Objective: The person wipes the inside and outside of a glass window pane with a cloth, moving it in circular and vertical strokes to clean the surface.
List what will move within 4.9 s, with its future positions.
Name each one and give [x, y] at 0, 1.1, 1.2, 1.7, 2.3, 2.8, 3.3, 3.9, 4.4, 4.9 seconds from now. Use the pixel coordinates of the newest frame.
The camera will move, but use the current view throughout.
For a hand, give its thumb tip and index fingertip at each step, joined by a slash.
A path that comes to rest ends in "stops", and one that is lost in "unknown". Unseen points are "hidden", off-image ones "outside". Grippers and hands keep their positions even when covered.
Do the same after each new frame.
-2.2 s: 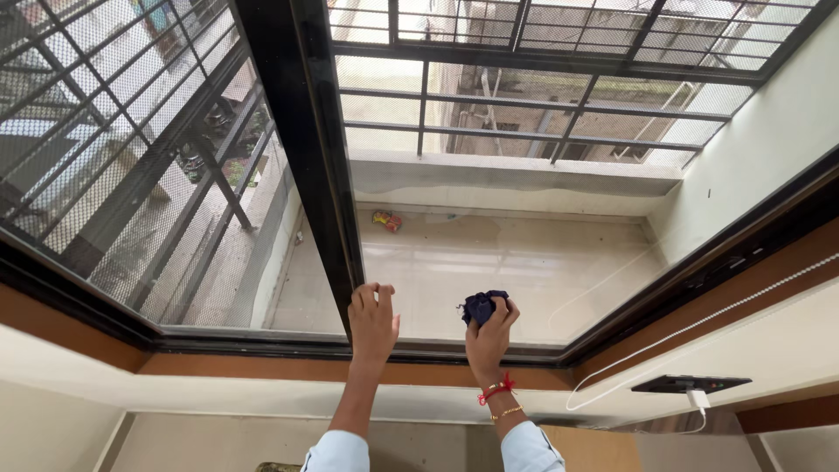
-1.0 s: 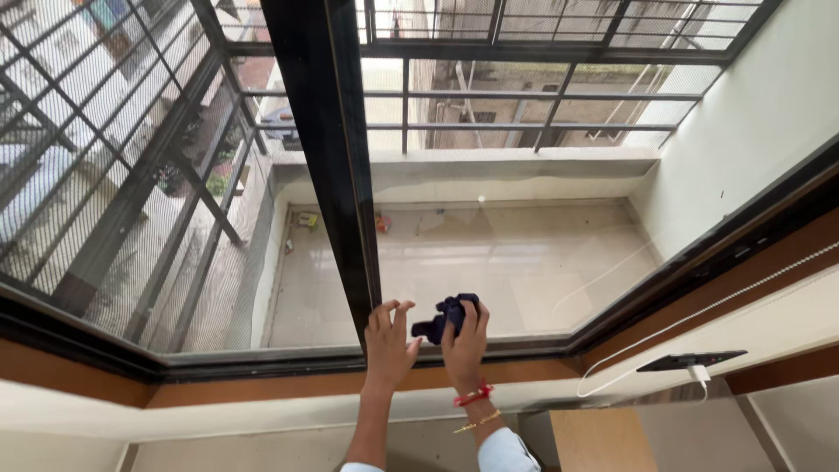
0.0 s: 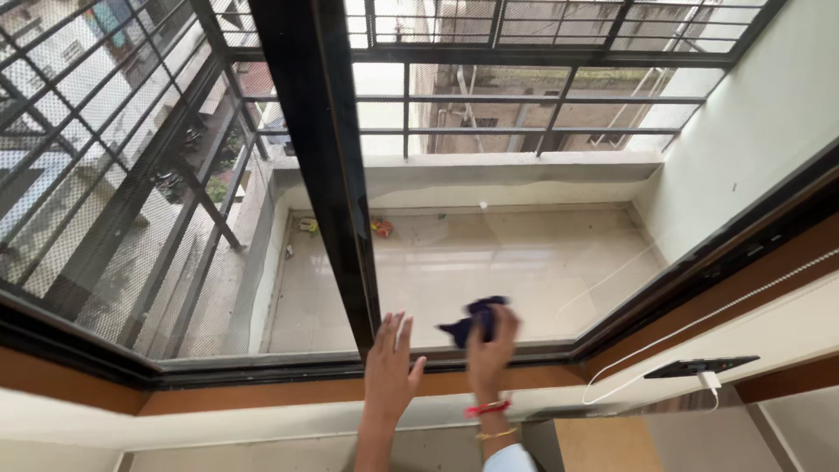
dark blue cloth: [475, 321] [445, 324] [415, 328] [418, 331] [391, 329] [467, 330] [512, 325] [507, 323] [561, 321] [578, 322]
left hand: [424, 358]/[408, 315] [389, 355]/[387, 331] [388, 352]/[384, 328] [378, 349]/[381, 336] [380, 341]/[379, 336] [418, 342]/[415, 328] [443, 339]/[442, 322] [461, 334]/[459, 315] [467, 336]/[466, 316] [477, 333]/[477, 315]
right hand: [478, 318]/[490, 305] [449, 319]/[463, 305] [424, 326]/[433, 307] [422, 324]/[432, 310] [378, 342]/[377, 324] [475, 325]/[482, 312] [521, 322]/[531, 309] [519, 322]/[523, 306] [572, 312]/[585, 301] [591, 311]/[606, 303]

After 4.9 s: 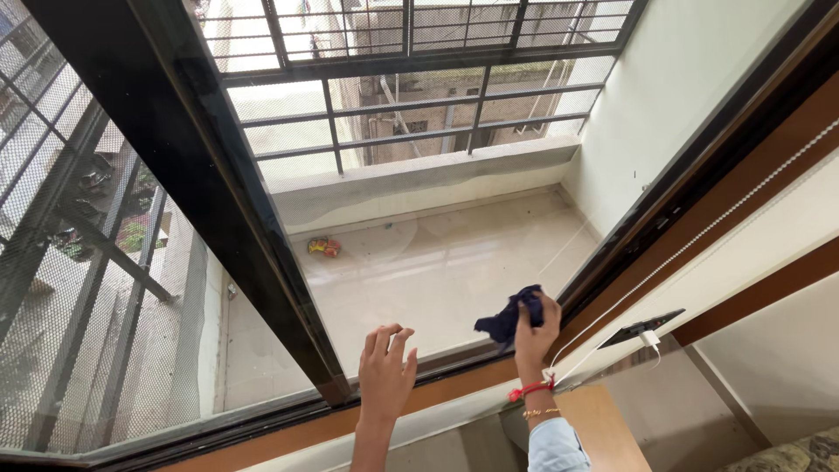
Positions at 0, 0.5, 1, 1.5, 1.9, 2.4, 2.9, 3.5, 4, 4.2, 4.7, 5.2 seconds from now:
dark blue cloth: [511, 316] [497, 317] [487, 320] [487, 319] [534, 313] [545, 311] [540, 312] [543, 307] [555, 302] [571, 297] [584, 297] [585, 298]
left hand: [413, 351]/[409, 332] [429, 345]/[426, 327] [410, 335]/[415, 317] [414, 335]/[419, 318] [425, 341]/[424, 315] [437, 348]/[432, 319] [475, 347]/[461, 323] [494, 334]/[480, 314] [504, 325]/[495, 309] [506, 327]/[496, 311] [519, 324]/[511, 309] [514, 325]/[506, 310]
right hand: [522, 303]/[533, 293] [509, 307]/[517, 294] [492, 315]/[495, 299] [495, 311]/[496, 296] [538, 300]/[548, 291] [549, 301]/[560, 290] [544, 302]/[554, 293] [551, 298]/[557, 287] [562, 295]/[571, 283] [579, 286]/[592, 276] [596, 288]/[609, 273] [594, 288]/[606, 273]

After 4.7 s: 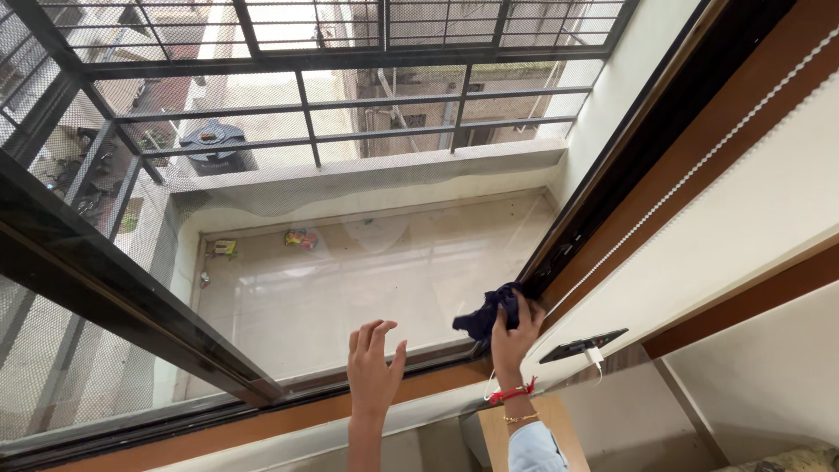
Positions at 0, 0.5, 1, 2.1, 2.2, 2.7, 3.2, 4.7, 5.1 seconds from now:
dark blue cloth: [488, 313] [484, 315] [482, 316] [444, 323] [469, 315] [444, 323] [429, 325] [487, 313] [468, 317]
left hand: [402, 342]/[393, 326] [397, 343]/[388, 327] [396, 344]/[387, 327] [393, 346]/[381, 329] [388, 345]/[378, 329] [385, 346]/[375, 330] [385, 348]/[375, 332] [383, 355]/[368, 335] [384, 347]/[369, 326]
right hand: [502, 305]/[514, 289] [494, 305]/[506, 290] [494, 308]/[503, 292] [454, 317]/[459, 300] [482, 303]/[494, 291] [455, 320]/[458, 300] [441, 320]/[446, 303] [499, 304]/[508, 289] [478, 314]/[484, 296]

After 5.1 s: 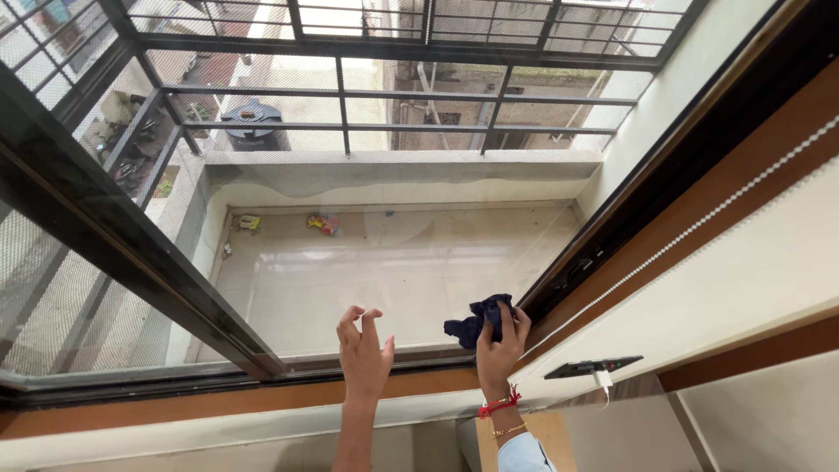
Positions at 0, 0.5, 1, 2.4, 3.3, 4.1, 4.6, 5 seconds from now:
dark blue cloth: [478, 321] [482, 324] [469, 324] [484, 326] [474, 324] [444, 328] [466, 323] [445, 328]
left hand: [391, 338]/[378, 314] [396, 331]/[373, 313] [404, 340]/[382, 316] [399, 346]/[386, 324] [370, 349]/[355, 318] [368, 346]/[346, 305] [307, 342]/[288, 317] [229, 329]/[219, 316]
right hand: [490, 320]/[498, 303] [495, 324]/[499, 304] [477, 328]/[477, 307] [498, 321]/[506, 306] [480, 324]/[492, 309] [454, 327]/[461, 309] [474, 320]/[487, 307] [455, 324]/[460, 307]

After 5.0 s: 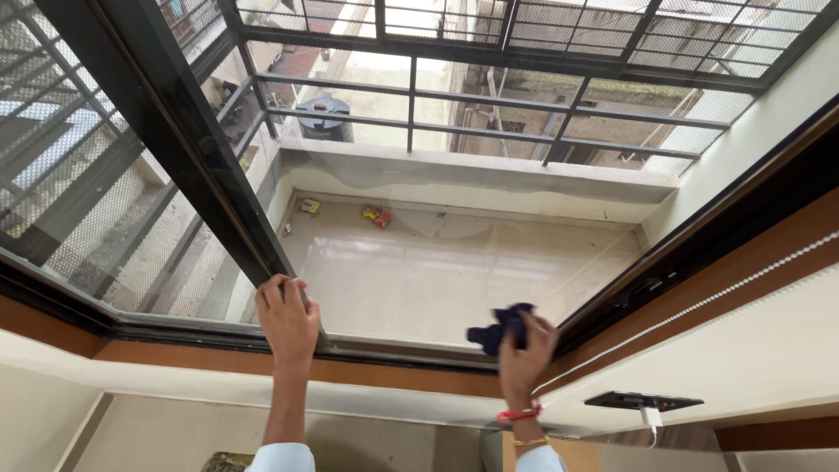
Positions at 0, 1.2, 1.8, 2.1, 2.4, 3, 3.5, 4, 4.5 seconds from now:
dark blue cloth: [502, 329] [454, 326] [427, 321] [447, 327] [410, 319] [411, 315] [408, 315] [374, 317] [344, 311]
left hand: [305, 298]/[300, 285] [275, 290]/[277, 274] [274, 291]/[271, 275] [275, 291]/[273, 274] [273, 290]/[275, 274] [270, 296]/[275, 278] [271, 293]/[279, 280] [270, 297]/[278, 280] [276, 312]/[272, 285]
right hand: [512, 327]/[521, 311] [462, 325]/[471, 307] [433, 324]/[438, 304] [454, 324]/[464, 306] [415, 323]/[416, 299] [415, 318]/[414, 297] [415, 319]/[415, 296] [381, 319]/[384, 298] [350, 317]/[352, 293]

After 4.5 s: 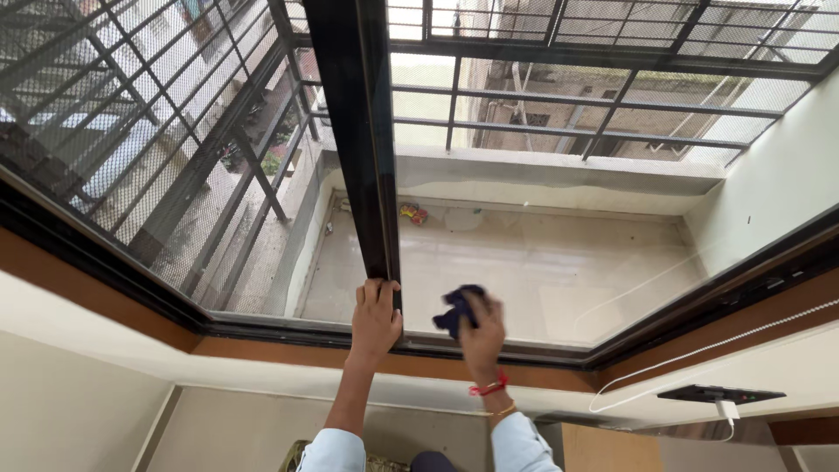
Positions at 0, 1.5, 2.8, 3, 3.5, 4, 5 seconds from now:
dark blue cloth: [459, 309] [400, 308] [416, 306] [397, 305] [393, 304] [426, 306] [446, 301]
left hand: [396, 311]/[395, 286] [415, 307]/[394, 303] [436, 304]/[412, 296] [421, 305]/[398, 294] [413, 304]/[392, 298] [438, 304]/[419, 298] [461, 303]/[443, 304]
right hand: [463, 315]/[467, 292] [507, 314]/[518, 309] [513, 313]/[528, 305] [514, 310]/[529, 302] [513, 308]/[529, 300] [514, 305]/[531, 299] [461, 338]/[454, 300]

